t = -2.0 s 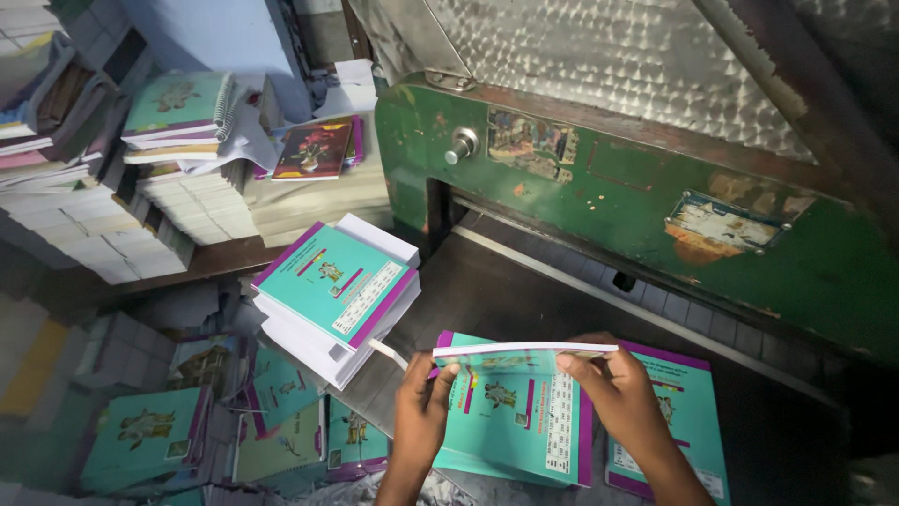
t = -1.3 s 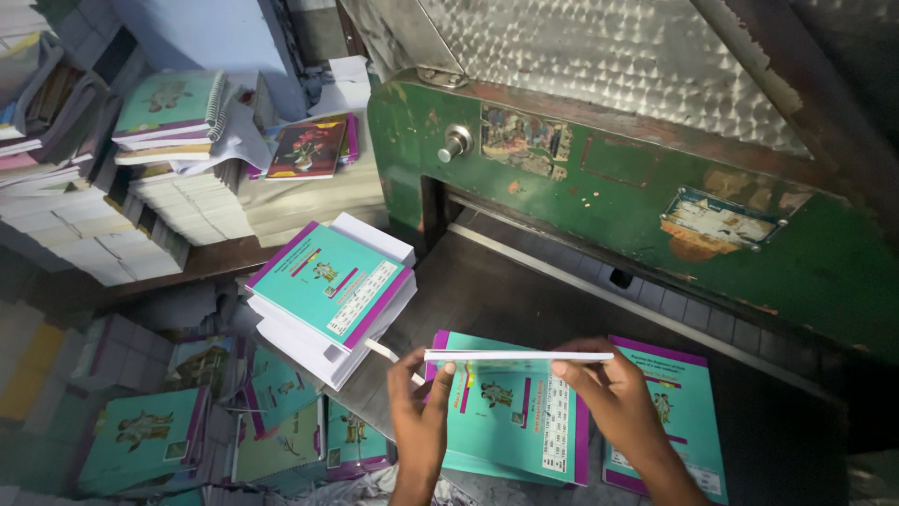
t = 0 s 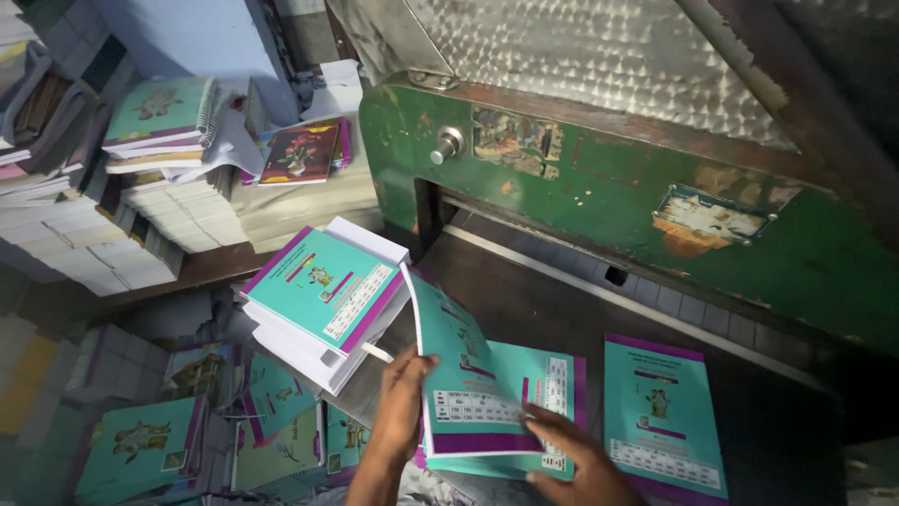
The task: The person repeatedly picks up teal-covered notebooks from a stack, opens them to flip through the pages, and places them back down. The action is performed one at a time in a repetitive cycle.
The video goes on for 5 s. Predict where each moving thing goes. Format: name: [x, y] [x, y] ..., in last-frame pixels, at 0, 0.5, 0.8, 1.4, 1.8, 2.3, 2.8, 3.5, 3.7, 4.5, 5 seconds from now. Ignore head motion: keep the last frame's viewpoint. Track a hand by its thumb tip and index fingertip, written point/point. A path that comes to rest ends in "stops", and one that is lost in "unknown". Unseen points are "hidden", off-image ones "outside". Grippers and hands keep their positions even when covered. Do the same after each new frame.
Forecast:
teal notebook with purple trim: [461, 370] [490, 380] [504, 385] [547, 395] [528, 401] [505, 408] [504, 400] stops
left hand: [430, 362]/[448, 349] [491, 391]/[489, 362] [509, 389]/[513, 382] [512, 390]/[532, 390] [472, 387]/[489, 386] [389, 403]/[397, 405] [407, 407]/[406, 396] [416, 414]/[403, 396] stops
right hand: [536, 481]/[528, 424] [528, 425]/[510, 406] [550, 388]/[527, 376] [581, 382]/[554, 390] [586, 407]/[581, 395] [601, 416]/[603, 403] [591, 404]/[606, 364] [561, 411]/[593, 382] stops

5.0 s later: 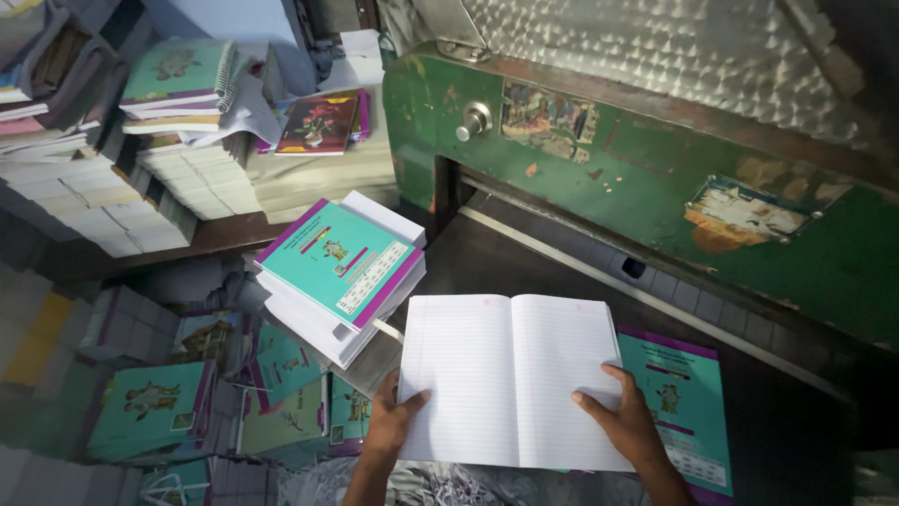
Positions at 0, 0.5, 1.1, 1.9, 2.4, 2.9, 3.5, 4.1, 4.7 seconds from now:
teal notebook with purple trim: [514, 381] [515, 380] [514, 381] [513, 380] [514, 384] [514, 376] [562, 380] [520, 376] [515, 381]
left hand: [426, 393]/[418, 372] [425, 394]/[417, 368] [427, 393]/[415, 367] [427, 393]/[413, 369] [420, 390]/[411, 375] [420, 356]/[429, 360] [504, 359]/[514, 359] [432, 360]/[436, 361] [401, 375]/[406, 383]
right hand: [576, 397]/[606, 368] [576, 397]/[606, 368] [574, 398]/[604, 371] [576, 397]/[606, 371] [583, 399]/[609, 368] [609, 382]/[607, 368] [624, 372]/[607, 378] [613, 383]/[630, 374] [607, 398]/[636, 354]

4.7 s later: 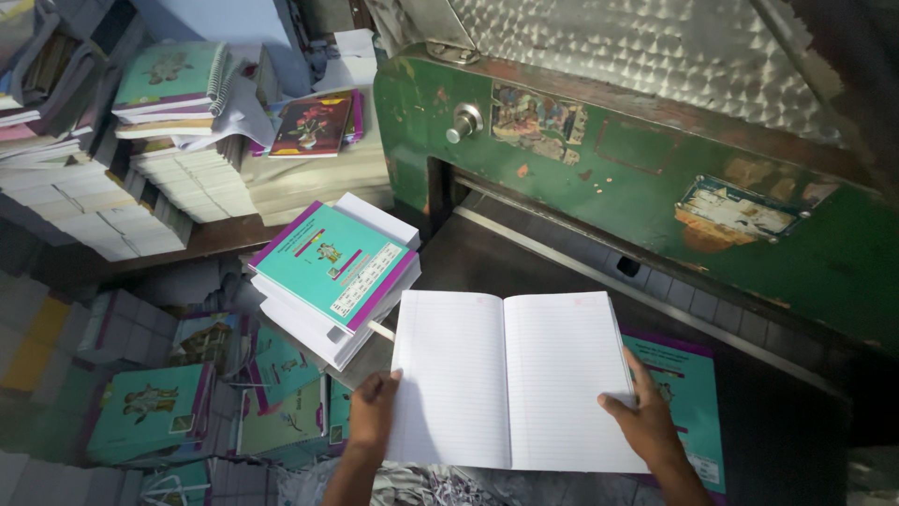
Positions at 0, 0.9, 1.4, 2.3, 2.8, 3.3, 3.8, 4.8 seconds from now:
left hand: [396, 376]/[401, 384] [423, 394]/[418, 372] [422, 396]/[418, 375] [422, 397]/[418, 378] [419, 393]/[415, 373] [420, 393]/[417, 375] [421, 394]/[418, 374] [419, 385]/[417, 361]
right hand: [600, 397]/[628, 353] [596, 403]/[594, 382] [596, 402]/[592, 383] [596, 406]/[592, 386] [592, 402]/[589, 383] [592, 403]/[588, 385] [594, 402]/[591, 383] [599, 404]/[601, 380]

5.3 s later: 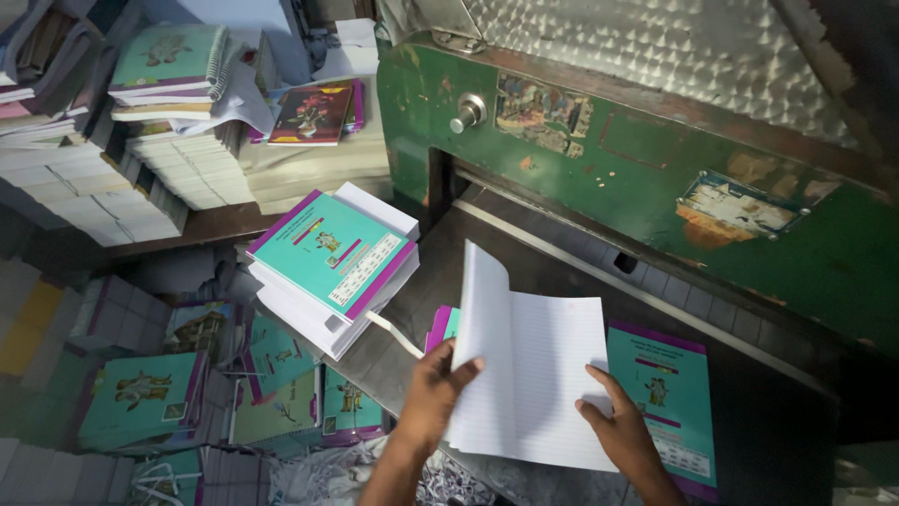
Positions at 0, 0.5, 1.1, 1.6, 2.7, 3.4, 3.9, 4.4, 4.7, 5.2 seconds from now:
teal notebook with purple trim: [515, 372] [551, 371] [542, 370] [546, 374] [551, 343] [489, 383] [477, 390] [478, 389] [501, 375] [605, 376]
left hand: [485, 362]/[483, 341] [552, 385]/[551, 369] [594, 410]/[557, 370] [549, 399]/[540, 365] [560, 352]/[531, 324] [483, 383]/[469, 354] [454, 399]/[442, 382] [452, 400]/[443, 370] [470, 386]/[463, 357] [517, 378]/[512, 360]
right hand: [576, 402]/[587, 367] [588, 393]/[588, 382] [607, 380]/[597, 382] [581, 408]/[578, 387] [557, 388]/[568, 352] [514, 424]/[519, 397] [528, 432]/[532, 401] [525, 427]/[534, 387] [562, 409]/[551, 410] [654, 474]/[645, 434]

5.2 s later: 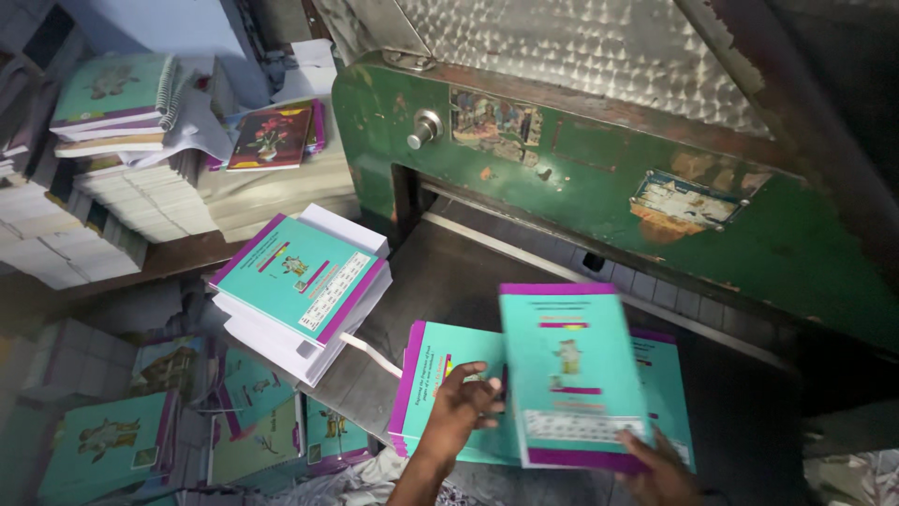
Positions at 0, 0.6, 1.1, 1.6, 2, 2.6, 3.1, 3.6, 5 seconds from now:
teal notebook with purple trim: [573, 375] [663, 380] [639, 384] stops
teal notebook with purple trim: [471, 387] [471, 387] [471, 387] [471, 387] [471, 387] [471, 387] [479, 389] [479, 389] [504, 347]
left hand: [493, 386]/[487, 369] [444, 409]/[443, 387] [443, 403]/[443, 393] [441, 405]/[442, 394] [441, 406]/[442, 395] [463, 428]/[468, 412] [476, 467]/[477, 445] [482, 467]/[467, 429] [507, 418]/[494, 384]
right hand: [633, 466]/[622, 428] [698, 429]/[704, 433] [676, 430]/[684, 431] [670, 434]/[678, 442] [668, 439]/[681, 438] [548, 373]/[563, 334] [531, 371]/[539, 335] [530, 375]/[540, 330] [554, 362]/[566, 353]

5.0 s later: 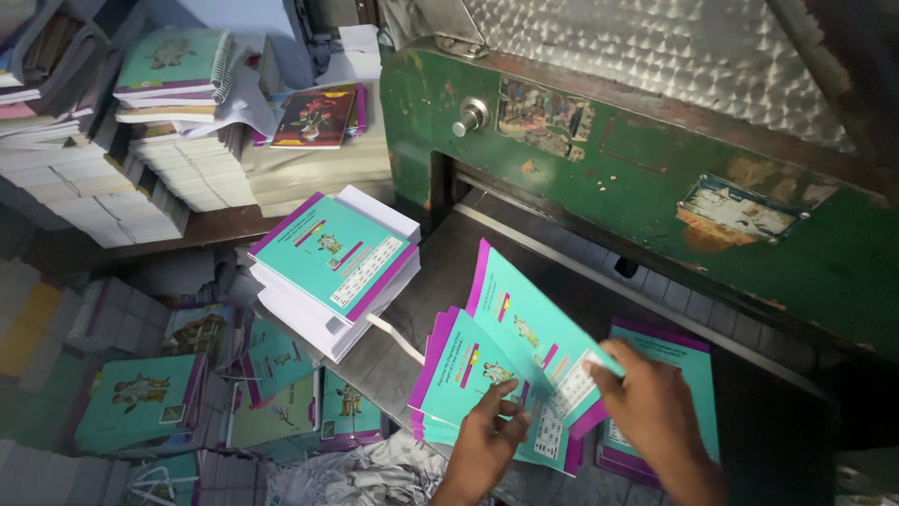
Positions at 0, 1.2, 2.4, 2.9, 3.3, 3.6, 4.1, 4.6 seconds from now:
teal notebook with purple trim: [541, 344] [478, 377] [506, 370] stops
left hand: [528, 417]/[517, 382] [474, 419]/[469, 380] [471, 399]/[469, 365] [471, 398]/[469, 364] [470, 398]/[466, 363] [469, 397]/[467, 364] stops
right hand: [585, 366]/[597, 358] [504, 457]/[503, 427] [552, 401]/[551, 398] stops

